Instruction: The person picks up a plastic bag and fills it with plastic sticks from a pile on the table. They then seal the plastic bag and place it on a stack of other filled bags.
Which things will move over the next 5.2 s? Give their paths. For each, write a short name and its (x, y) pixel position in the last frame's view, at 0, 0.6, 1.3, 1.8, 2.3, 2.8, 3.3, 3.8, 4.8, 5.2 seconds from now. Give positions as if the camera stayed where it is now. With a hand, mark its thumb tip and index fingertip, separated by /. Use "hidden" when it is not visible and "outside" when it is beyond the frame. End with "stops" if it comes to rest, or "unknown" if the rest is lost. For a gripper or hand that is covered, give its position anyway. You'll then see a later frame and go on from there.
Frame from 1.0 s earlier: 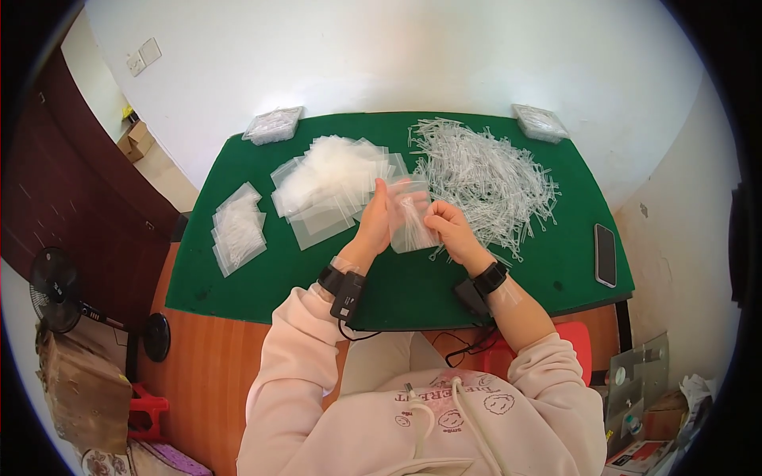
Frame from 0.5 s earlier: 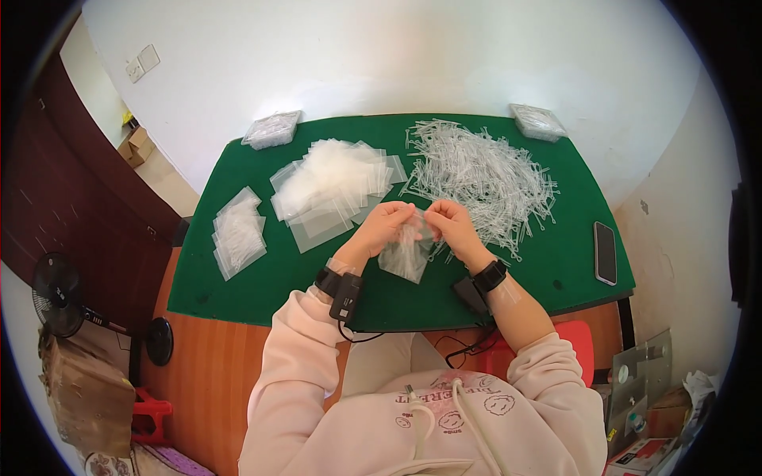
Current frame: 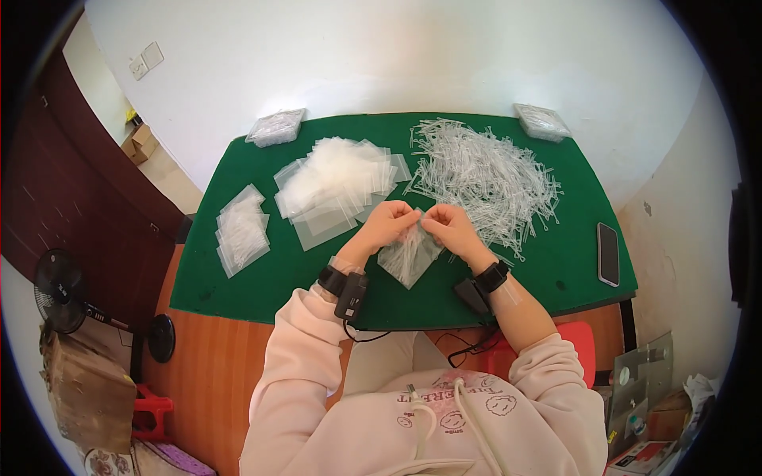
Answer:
clear zip bag of plastic sticks: (410, 251) (414, 247) (418, 256) (424, 251) (411, 253) (419, 243) (428, 235) (414, 255) (423, 243) (428, 257)
left hand: (417, 213)/(414, 221) (414, 210)/(412, 216) (415, 223)/(413, 227) (410, 226)/(406, 229) (409, 217)/(408, 219) (407, 212)/(406, 213) (406, 205)/(411, 203) (416, 227)/(415, 229) (402, 218)/(399, 223) (415, 234)/(411, 230)
right hand: (423, 224)/(426, 226) (427, 221)/(429, 226) (423, 221)/(423, 225) (427, 218)/(427, 220) (423, 227)/(424, 228) (431, 218)/(432, 222) (442, 204)/(439, 208) (424, 215)/(422, 219) (435, 212)/(439, 218) (423, 230)/(426, 229)

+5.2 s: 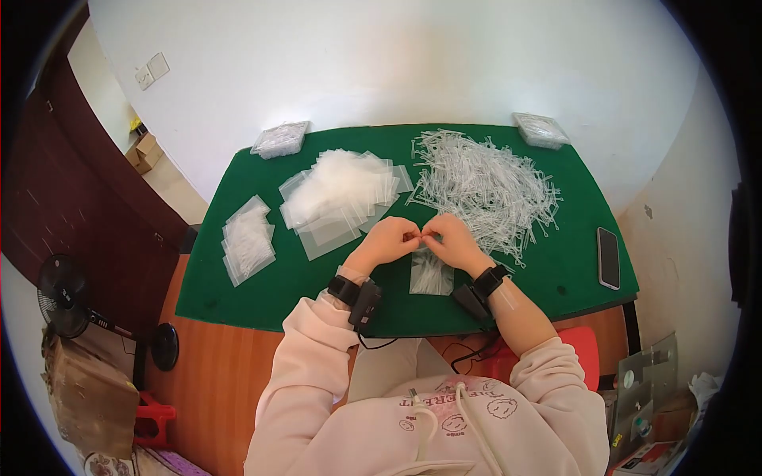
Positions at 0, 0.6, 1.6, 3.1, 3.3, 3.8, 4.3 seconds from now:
clear zip bag of plastic sticks: (431, 264) (420, 252) (425, 253) (430, 265) (424, 255) (380, 241) (253, 248)
left hand: (418, 242)/(415, 239) (404, 226)/(400, 229) (416, 231)/(418, 229) (418, 236)/(414, 233) (408, 230)/(404, 229) (349, 238)/(351, 242) (252, 272)/(254, 268)
right hand: (427, 238)/(430, 238) (434, 227)/(438, 226) (427, 224)/(424, 228) (428, 237)/(432, 235) (433, 231)/(437, 230) (448, 211)/(450, 213) (437, 217)/(440, 220)

